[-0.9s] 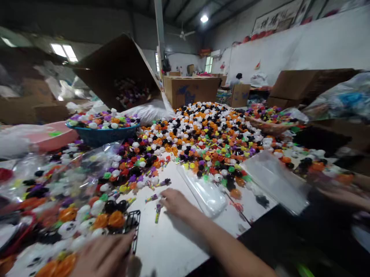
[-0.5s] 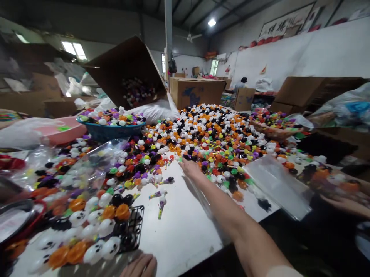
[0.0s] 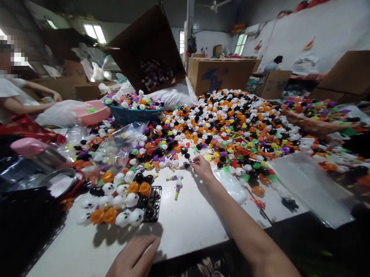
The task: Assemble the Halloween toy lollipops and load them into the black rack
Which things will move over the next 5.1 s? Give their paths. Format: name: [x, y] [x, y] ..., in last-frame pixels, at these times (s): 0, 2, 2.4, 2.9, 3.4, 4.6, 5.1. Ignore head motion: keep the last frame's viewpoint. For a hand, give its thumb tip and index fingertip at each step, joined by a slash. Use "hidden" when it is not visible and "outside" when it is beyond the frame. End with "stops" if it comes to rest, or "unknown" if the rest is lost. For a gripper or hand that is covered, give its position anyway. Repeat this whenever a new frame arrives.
white ghost lollipop: [178, 188] [178, 188] [178, 188] [178, 188] [178, 190] [181, 207] [184, 209]
left hand: [146, 254]/[159, 240] [162, 212]/[162, 191] [183, 241]/[190, 219] [183, 208]/[182, 199] [180, 204]/[173, 190] [177, 204]/[181, 205] [179, 205]/[180, 208]
right hand: [191, 163]/[192, 161] [157, 208]/[152, 204] [176, 165]/[172, 161] [171, 171]/[168, 164] [181, 187]/[179, 182] [191, 210]/[187, 202] [191, 210]/[189, 205]

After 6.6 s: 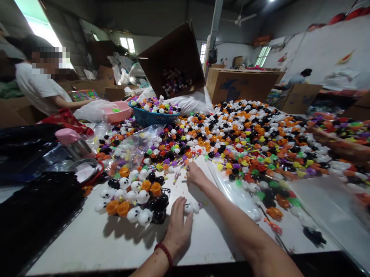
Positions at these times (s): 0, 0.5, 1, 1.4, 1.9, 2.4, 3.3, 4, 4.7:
white ghost lollipop: [193, 207] [193, 208] [192, 207] [190, 209] [208, 202] stops
white-headed toy lollipop: hidden hidden [200, 166] [193, 181] [172, 186] [168, 188] hidden hidden hidden
left hand: [189, 213]/[188, 200] [189, 213]/[189, 203] [190, 211]/[188, 201] [190, 219]/[187, 204] [160, 228]/[167, 212] [163, 205]/[168, 192] [170, 196]/[176, 188] [170, 197]/[173, 180] [171, 200]/[174, 196]
right hand: [190, 171]/[187, 168] [192, 159]/[195, 158] [196, 170]/[198, 172] [183, 191]/[184, 188] [171, 198]/[169, 196] [173, 199]/[167, 197] [173, 201]/[166, 201] [173, 199]/[169, 198] unknown

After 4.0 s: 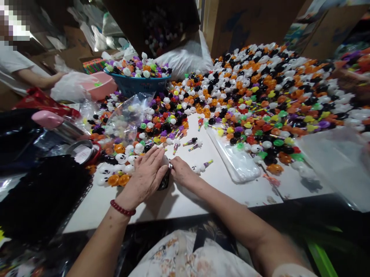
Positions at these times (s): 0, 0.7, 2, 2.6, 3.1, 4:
white ghost lollipop: [200, 168] [200, 168] [162, 162] [162, 160] [164, 162] hidden
left hand: [166, 167]/[167, 151] [168, 170]/[171, 165] [162, 167]/[167, 157] [162, 163]/[169, 157] [165, 163]/[170, 157] [166, 165]/[167, 162]

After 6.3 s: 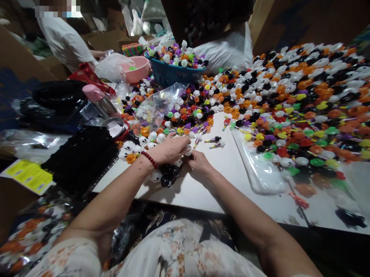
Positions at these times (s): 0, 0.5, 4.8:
black rack of toy lollipops: [156, 158] [158, 157] [141, 187]
left hand: [188, 148]/[188, 148] [192, 147]/[190, 149] [215, 196]/[201, 198]
right hand: [186, 159]/[184, 158] [184, 158]/[184, 157] [261, 147]/[260, 148]

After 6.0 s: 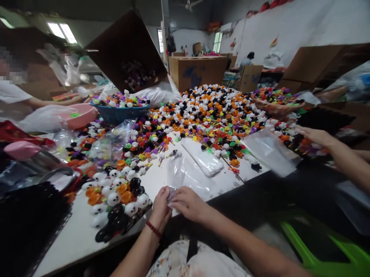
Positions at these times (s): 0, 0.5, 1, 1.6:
clear plastic bag: [186, 178] [184, 193] [184, 183] [188, 185]
left hand: [172, 187]/[170, 190] [172, 185]/[173, 190] [170, 183]/[170, 188] [180, 187]/[177, 184]
right hand: [174, 202]/[172, 201] [177, 190]/[178, 184] [197, 181]/[197, 179] [185, 192]/[197, 191]

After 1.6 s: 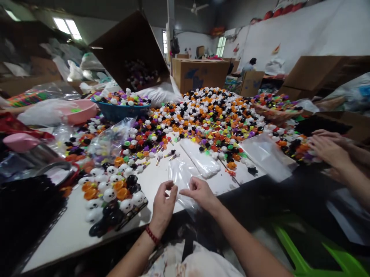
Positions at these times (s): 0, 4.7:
black rack of toy lollipops: [112, 199] [130, 204]
clear plastic bag: [184, 185] [126, 170]
left hand: [176, 186]/[174, 184] [104, 195]/[109, 199]
right hand: [181, 192]/[192, 191] [148, 175]/[146, 177]

